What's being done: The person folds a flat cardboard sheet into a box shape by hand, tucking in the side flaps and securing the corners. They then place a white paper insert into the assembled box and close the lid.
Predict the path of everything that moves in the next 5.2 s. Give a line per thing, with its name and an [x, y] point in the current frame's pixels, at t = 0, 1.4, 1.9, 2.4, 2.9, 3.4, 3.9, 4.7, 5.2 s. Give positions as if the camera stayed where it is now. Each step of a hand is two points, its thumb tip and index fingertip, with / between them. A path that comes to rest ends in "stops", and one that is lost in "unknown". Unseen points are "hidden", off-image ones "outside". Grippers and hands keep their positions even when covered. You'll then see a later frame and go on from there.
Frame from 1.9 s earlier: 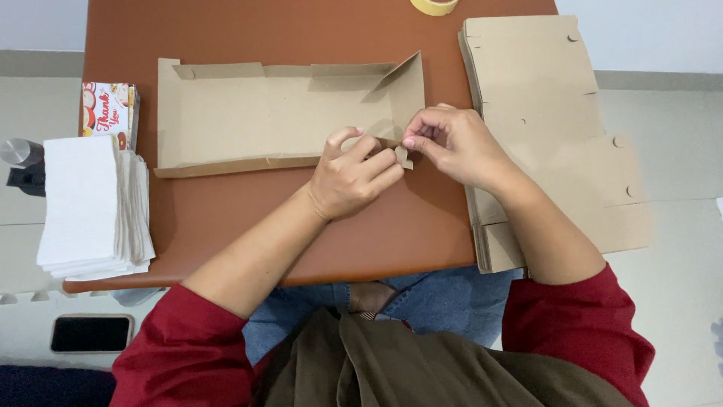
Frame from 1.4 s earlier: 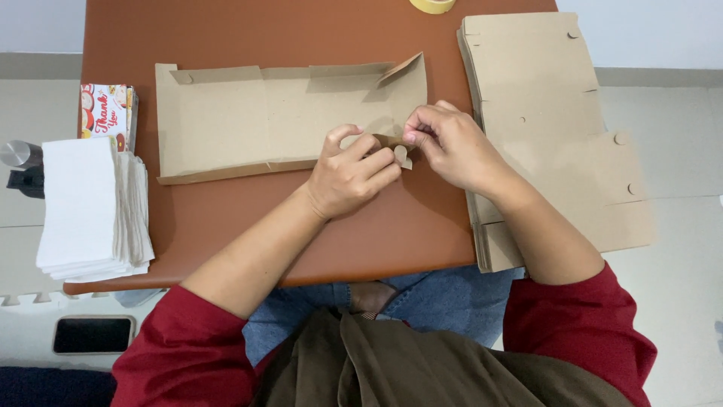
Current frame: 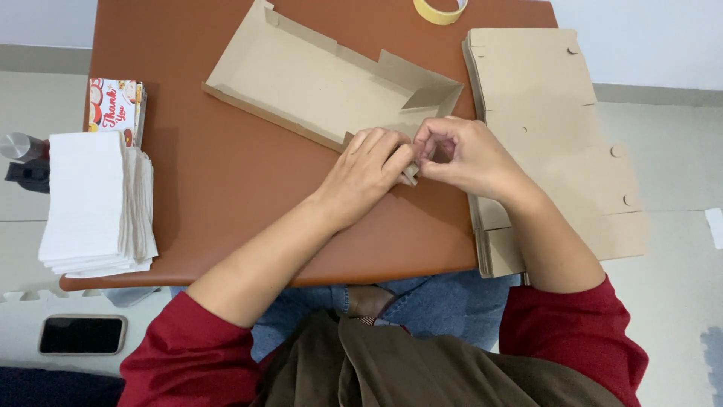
brown cardboard box: [330, 90] [350, 63] [332, 67] [344, 105] [356, 107] [357, 106] [357, 104] [358, 104] [358, 97]
left hand: [414, 173]/[409, 154] [281, 109]/[302, 108] [364, 159]/[351, 158] [320, 177]/[312, 179] [328, 170]/[320, 177] [333, 168]/[321, 175] [329, 164]/[322, 172] [342, 212]/[314, 157] [320, 199]/[306, 189]
right hand: [420, 169]/[419, 160] [402, 160]/[396, 160] [427, 126]/[412, 121] [363, 189]/[366, 188] [341, 190]/[347, 196] [337, 185]/[345, 193] [332, 185]/[345, 196] [348, 183]/[342, 165] [320, 180]/[309, 168]

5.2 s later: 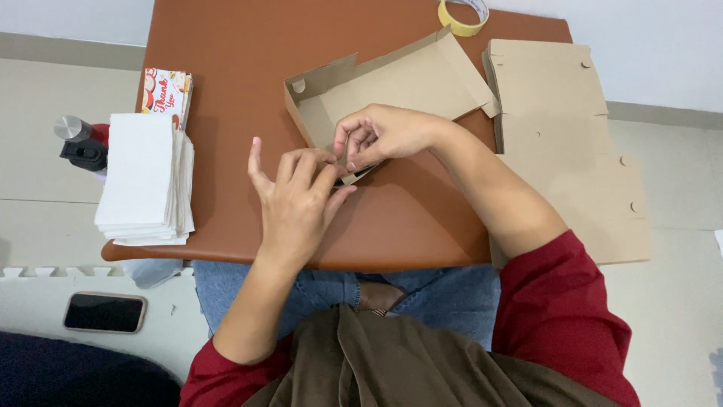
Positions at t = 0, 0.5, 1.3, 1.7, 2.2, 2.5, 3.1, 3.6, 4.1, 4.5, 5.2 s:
brown cardboard box: [390, 95] [391, 97] [388, 95] [387, 102] [381, 94] [383, 89] [396, 95] [392, 91] [386, 84] [381, 81] [376, 83]
left hand: [348, 187]/[338, 176] [344, 177]/[333, 173] [322, 162]/[320, 160] [358, 150]/[359, 137] [370, 142]/[365, 141] [384, 134]/[376, 145] [382, 138]/[378, 165] [381, 135]/[377, 160] [384, 135]/[377, 158] [377, 145]/[373, 126] [367, 138]/[373, 126]
right hand: [349, 171]/[339, 159] [342, 160]/[330, 161] [374, 131]/[365, 138] [413, 150]/[414, 139] [404, 132]/[408, 130] [394, 135]/[396, 133] [394, 124]/[400, 133] [396, 126]/[397, 136] [393, 128]/[391, 139] [393, 119]/[395, 134] [387, 116]/[391, 131]

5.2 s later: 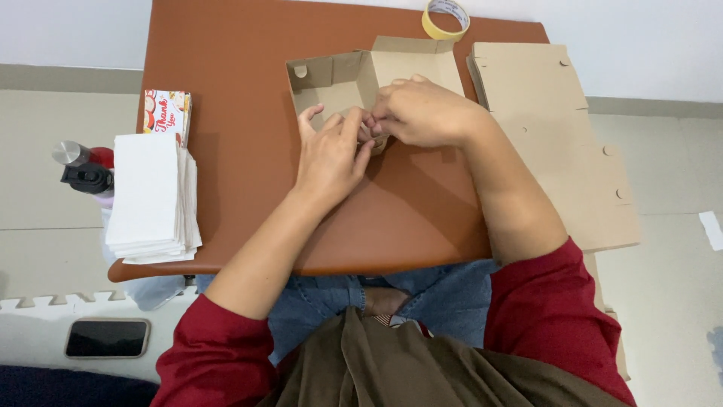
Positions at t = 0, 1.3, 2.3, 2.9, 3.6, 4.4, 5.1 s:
brown cardboard box: [368, 90] [388, 114] [378, 120] [391, 117] [387, 115] stops
left hand: [363, 144]/[368, 131] [335, 150]/[363, 133] [343, 144]/[341, 141] [380, 155]/[378, 155] [390, 161]/[383, 157] [389, 155]/[392, 146] [377, 171]/[377, 161]
right hand: [380, 121]/[385, 135] [429, 192]/[422, 193] [427, 174]/[420, 171] [394, 179]/[395, 178] [399, 174]/[401, 185] [399, 168]/[402, 179] [397, 174]/[398, 175]

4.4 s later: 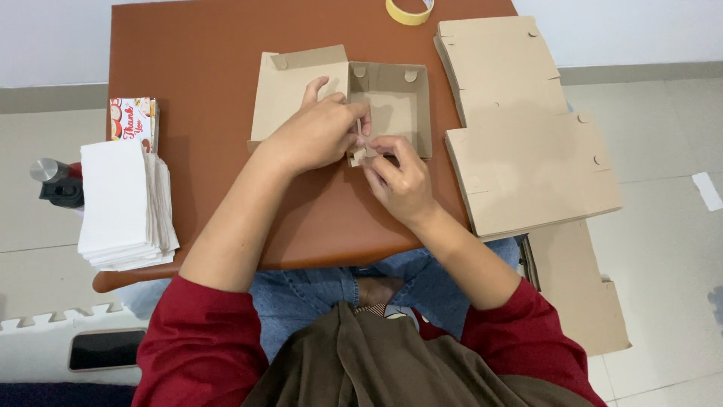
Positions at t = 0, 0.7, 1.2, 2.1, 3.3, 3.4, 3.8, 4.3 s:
brown cardboard box: [347, 102] [346, 103] [345, 104] [353, 115] [344, 107] stops
left hand: [359, 142]/[361, 133] [347, 159]/[345, 149] [353, 150]/[352, 147] [372, 176]/[357, 160] [355, 161]/[353, 160] [355, 169]/[351, 154] [354, 165]/[345, 161] [363, 155]/[356, 154]
right hand: [367, 153]/[371, 164] [367, 160]/[367, 161] [365, 144]/[364, 146] [369, 156]/[364, 163] [355, 154]/[352, 146] [354, 156]/[349, 149] [355, 154]/[349, 152] [369, 164]/[371, 165]

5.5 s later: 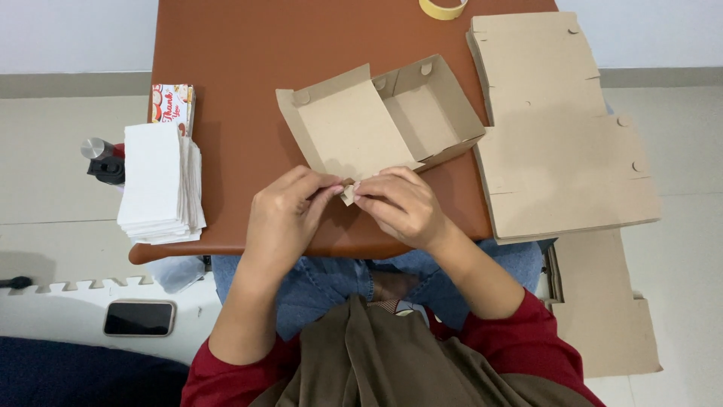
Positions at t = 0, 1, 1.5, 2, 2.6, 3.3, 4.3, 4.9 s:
brown cardboard box: [384, 127] [393, 125] [394, 123] [391, 118] [386, 128] [388, 145] [381, 130] [376, 130]
left hand: [339, 187]/[342, 185] [351, 183]/[353, 182] [354, 198]/[351, 175] [350, 196]/[345, 198] [359, 209]/[357, 206] [309, 220]/[315, 218] [401, 197]/[404, 190] [400, 198]/[399, 202]
right hand: [356, 199]/[359, 204] [357, 190]/[361, 199] [363, 182]/[365, 192] [363, 182]/[346, 169] [376, 201]/[367, 206] [443, 206]/[433, 223] [432, 198]/[435, 195] [443, 184]/[441, 186]

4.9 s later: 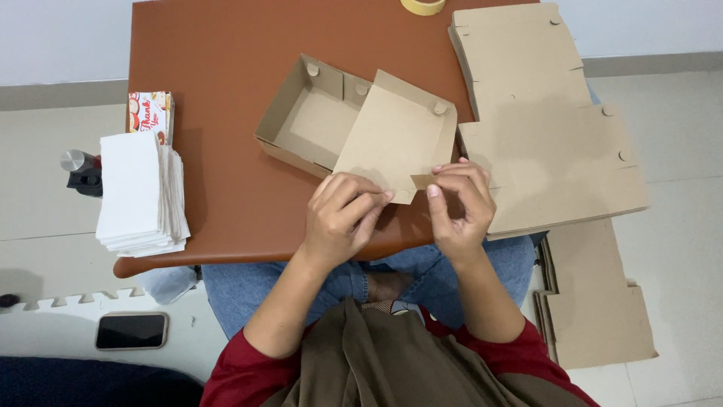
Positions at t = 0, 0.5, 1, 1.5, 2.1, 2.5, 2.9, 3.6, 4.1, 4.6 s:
brown cardboard box: [359, 130] [357, 130] [355, 132] [352, 132] [350, 131] [352, 129] [353, 130] [346, 128] [352, 121] [355, 115]
left hand: [386, 199]/[386, 202] [406, 203]/[404, 202] [408, 200]/[404, 214] [408, 199]/[402, 210] [405, 205]/[409, 202] [402, 195]/[413, 198] [408, 197]/[412, 188] [411, 187]/[403, 189] [334, 190]/[313, 160] [395, 210]/[382, 207]
right hand: [430, 182]/[428, 184] [417, 184]/[417, 179] [418, 190]/[421, 190] [419, 192]/[423, 194] [415, 194]/[417, 193] [416, 189]/[414, 193] [419, 186]/[421, 194] [420, 178]/[420, 185] [452, 144]/[442, 150] [407, 200]/[388, 160]

